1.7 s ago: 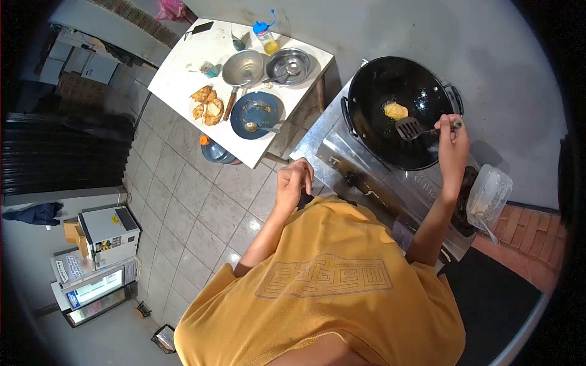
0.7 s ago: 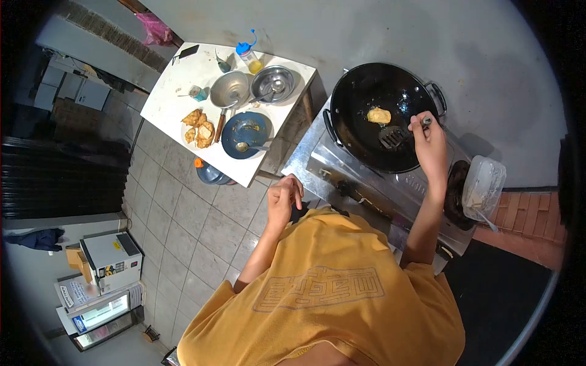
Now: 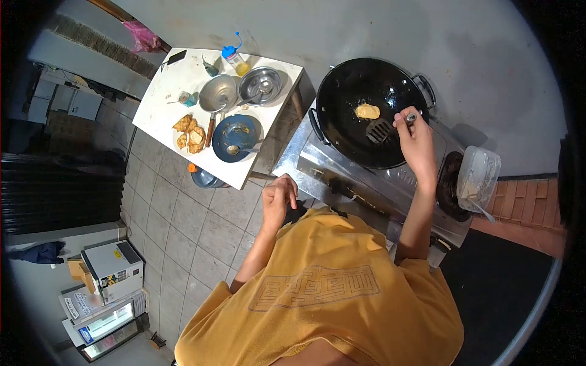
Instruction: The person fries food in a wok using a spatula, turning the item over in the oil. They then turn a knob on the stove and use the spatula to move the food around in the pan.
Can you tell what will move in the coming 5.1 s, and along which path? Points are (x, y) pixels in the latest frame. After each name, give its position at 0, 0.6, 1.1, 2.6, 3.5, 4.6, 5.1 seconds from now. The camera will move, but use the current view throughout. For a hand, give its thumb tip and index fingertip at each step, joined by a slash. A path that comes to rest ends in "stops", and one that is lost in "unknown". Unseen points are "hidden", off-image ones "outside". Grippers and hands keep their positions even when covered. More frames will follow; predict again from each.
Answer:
slotted black spatula: (388, 128) (386, 126) (390, 129) (395, 126) (390, 127) (396, 109) (390, 124)
right hand: (400, 114)/(404, 122) (405, 113)/(407, 120) (403, 115)/(406, 122) (408, 107)/(411, 115) (403, 110)/(406, 117) (415, 97)/(416, 105) (410, 107)/(412, 114)

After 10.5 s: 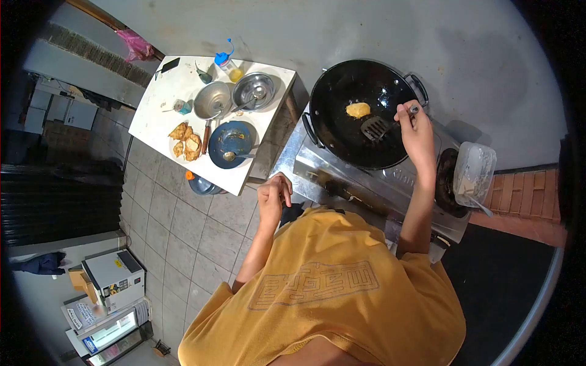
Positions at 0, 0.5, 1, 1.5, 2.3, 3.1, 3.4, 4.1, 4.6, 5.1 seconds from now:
slotted black spatula: (385, 125) (385, 129) (381, 127) (366, 132) (396, 130) (398, 128) (398, 120) (395, 123) stops
left hand: (277, 177)/(290, 201) (276, 178)/(288, 202) (264, 167)/(265, 195) (237, 133)/(233, 159) (275, 155)/(276, 185) (289, 158)/(290, 187) (290, 157)/(290, 185) (286, 162)/(290, 189) (286, 166)/(289, 193) (281, 169)/(286, 195)
right hand: (401, 106)/(404, 114) (398, 109)/(401, 117) (399, 113)/(402, 122) (384, 116)/(388, 127) (408, 119)/(411, 128) (409, 115)/(411, 123) (411, 107)/(412, 115) stops

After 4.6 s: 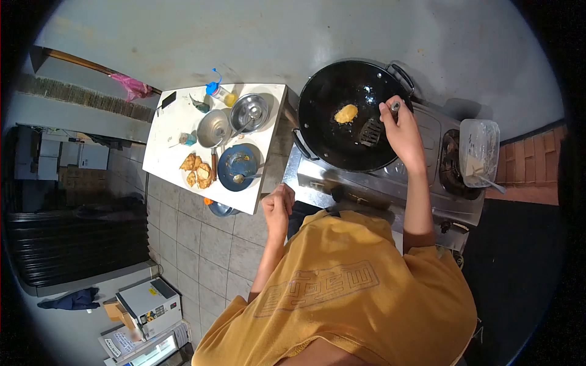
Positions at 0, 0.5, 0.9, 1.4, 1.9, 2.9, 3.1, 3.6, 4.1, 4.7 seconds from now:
slotted black spatula: (377, 126) (376, 127) (367, 116) (364, 109) (365, 105) (384, 126) (375, 125) (373, 123) stops
right hand: (385, 104)/(390, 111) (385, 104)/(390, 111) (383, 97)/(386, 105) (378, 92)/(382, 101) (375, 88)/(380, 96) (393, 106)/(399, 114) (388, 106)/(394, 115) (385, 103)/(391, 113) (384, 101)/(390, 110) (384, 98)/(390, 107)

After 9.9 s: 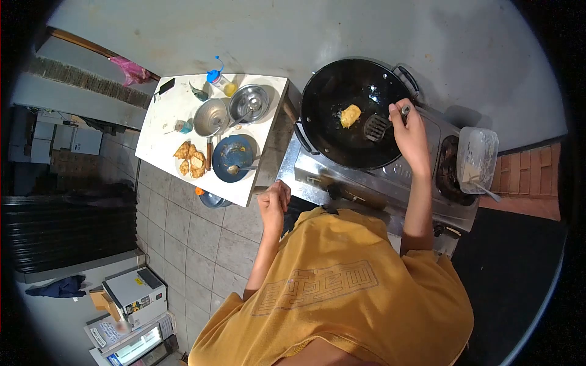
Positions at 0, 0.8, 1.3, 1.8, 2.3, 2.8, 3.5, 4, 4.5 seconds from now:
slotted black spatula: (384, 124) (383, 125) (382, 125) (377, 119) (376, 121) (377, 123) (377, 132) (371, 131) (377, 136)
left hand: (275, 183)/(283, 207) (276, 181)/(284, 206) (279, 182)/(284, 206) (276, 183)/(283, 206) (275, 183)/(283, 207) (275, 182)/(282, 207) (268, 185)/(274, 210) (259, 190)/(268, 214) (270, 185)/(276, 209)
right hand: (394, 104)/(398, 114) (397, 104)/(401, 114) (393, 108)/(399, 117) (387, 107)/(391, 112) (388, 107)/(393, 114) (386, 110)/(392, 117) (386, 119)/(392, 126) (380, 120)/(386, 126) (386, 125)/(392, 131)

